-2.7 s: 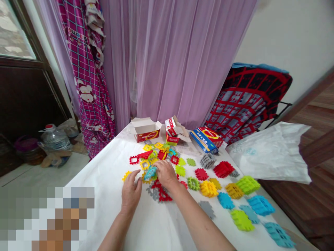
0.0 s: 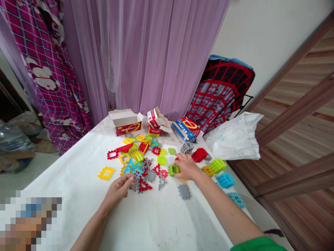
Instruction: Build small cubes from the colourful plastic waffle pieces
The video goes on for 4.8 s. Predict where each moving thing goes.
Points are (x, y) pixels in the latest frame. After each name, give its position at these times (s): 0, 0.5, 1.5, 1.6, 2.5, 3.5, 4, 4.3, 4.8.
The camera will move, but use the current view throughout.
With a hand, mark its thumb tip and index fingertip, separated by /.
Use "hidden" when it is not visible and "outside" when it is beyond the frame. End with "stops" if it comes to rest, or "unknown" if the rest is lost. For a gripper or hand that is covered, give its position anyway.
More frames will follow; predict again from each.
solid lime waffle square: hidden hidden hidden hidden (139, 166) (139, 165) (137, 178) (140, 184) (201, 180)
blue window-grid waffle square: (137, 171) (137, 171) (137, 171) (137, 171) (148, 167) hidden hidden hidden (152, 170)
blue triangular waffle piece: hidden hidden hidden hidden (133, 165) (129, 166) (124, 168) stops
left hand: (135, 177)/(137, 178) (136, 178)/(136, 178) (127, 172)/(129, 176) (121, 168)/(124, 173) (137, 182)/(139, 176) (130, 177)/(133, 173) (133, 173)/(134, 173) (138, 178)/(137, 176) (137, 179)/(138, 176)
right hand: (176, 176)/(174, 165) (175, 177)/(173, 165) (174, 176)/(172, 165) (170, 172)/(168, 163) (152, 162)/(150, 163) (144, 166)/(138, 163) (144, 180)/(135, 176) (138, 193)/(138, 180) (200, 188)/(195, 174)

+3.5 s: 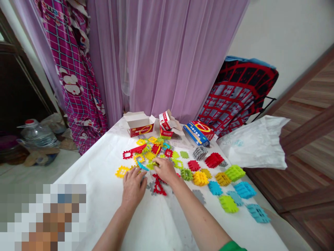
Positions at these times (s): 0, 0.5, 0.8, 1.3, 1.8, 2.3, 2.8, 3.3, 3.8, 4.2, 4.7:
solid lime waffle square: (152, 166) (151, 178) (154, 185) (218, 186) (231, 199) stops
left hand: (144, 177)/(147, 174) (148, 174)/(148, 173) (153, 179)/(150, 176) (152, 180)/(152, 177) (154, 188)/(151, 182) (155, 189)/(151, 184) (155, 190)/(151, 184) (142, 173)/(141, 175) unknown
right hand: (157, 167)/(151, 164) (158, 181)/(149, 177) (152, 193)/(152, 180) (216, 195)/(210, 180) (238, 211)/(224, 192) (235, 210)/(223, 195) (235, 210)/(222, 193) (230, 180)/(219, 172) (164, 162)/(160, 160) (157, 163)/(157, 160) (155, 166)/(154, 163)

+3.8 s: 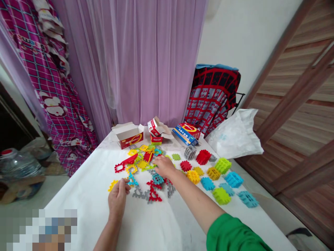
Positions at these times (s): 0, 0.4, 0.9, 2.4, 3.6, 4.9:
solid lime waffle square: hidden hidden hidden (166, 161) (187, 181) (221, 194)
right hand: (156, 168)/(153, 167) (150, 170)/(150, 167) (148, 174)/(147, 171) (166, 167)/(164, 158) (192, 189)/(184, 174) (230, 200)/(217, 190)

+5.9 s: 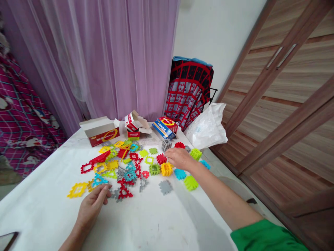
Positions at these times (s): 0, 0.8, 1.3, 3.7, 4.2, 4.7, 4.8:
lime open-frame waffle square: (149, 160) (144, 158) (118, 183) (195, 153) stops

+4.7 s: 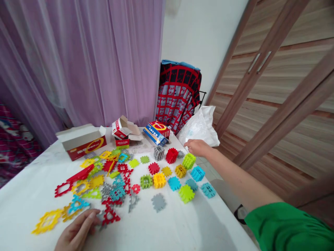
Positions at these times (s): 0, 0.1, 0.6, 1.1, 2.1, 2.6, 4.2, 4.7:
solid lime waffle square: (134, 163) (134, 163) (134, 163) (134, 163) (133, 166) (172, 164) (189, 160) (189, 160)
small green waffle piece: (145, 160) (145, 160) (142, 161) (137, 161) (141, 163) stops
left hand: (95, 217)/(99, 217) (94, 214)/(98, 216) (90, 210)/(98, 211) (92, 209)/(99, 214) (94, 210)/(99, 215) (93, 210)/(99, 212) (99, 222)/(97, 222) (90, 229)/(92, 229)
right hand: (189, 149)/(183, 148) (177, 152)/(173, 152) (145, 164)/(140, 160) (139, 165)/(134, 159) (134, 171)/(130, 164) (174, 170)/(166, 160) (192, 190)/(182, 183) (120, 218)/(112, 220)

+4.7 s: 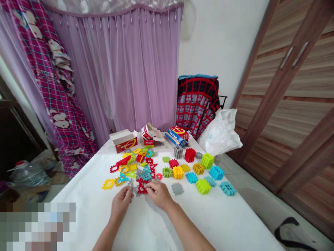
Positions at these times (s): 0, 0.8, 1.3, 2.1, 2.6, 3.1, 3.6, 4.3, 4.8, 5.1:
small green waffle piece: (166, 159) (166, 159) (166, 159) (166, 159) (166, 159) (165, 159) (162, 158) (159, 163) (154, 157) (151, 166)
left hand: (134, 188)/(133, 192) (132, 189)/(133, 194) (122, 156)/(123, 159) (133, 150)/(132, 149) (136, 155)/(136, 154) (128, 163)/(128, 161) (122, 195)/(118, 180) (121, 187)/(119, 180) stops
right hand: (150, 189)/(145, 190) (149, 193)/(143, 193) (153, 153)/(151, 153) (148, 153)/(148, 152) (160, 153)/(157, 153) (167, 160)/(165, 157) (163, 162)/(163, 157) (161, 166)/(160, 161) (156, 158)/(154, 155) (154, 159)/(153, 158)

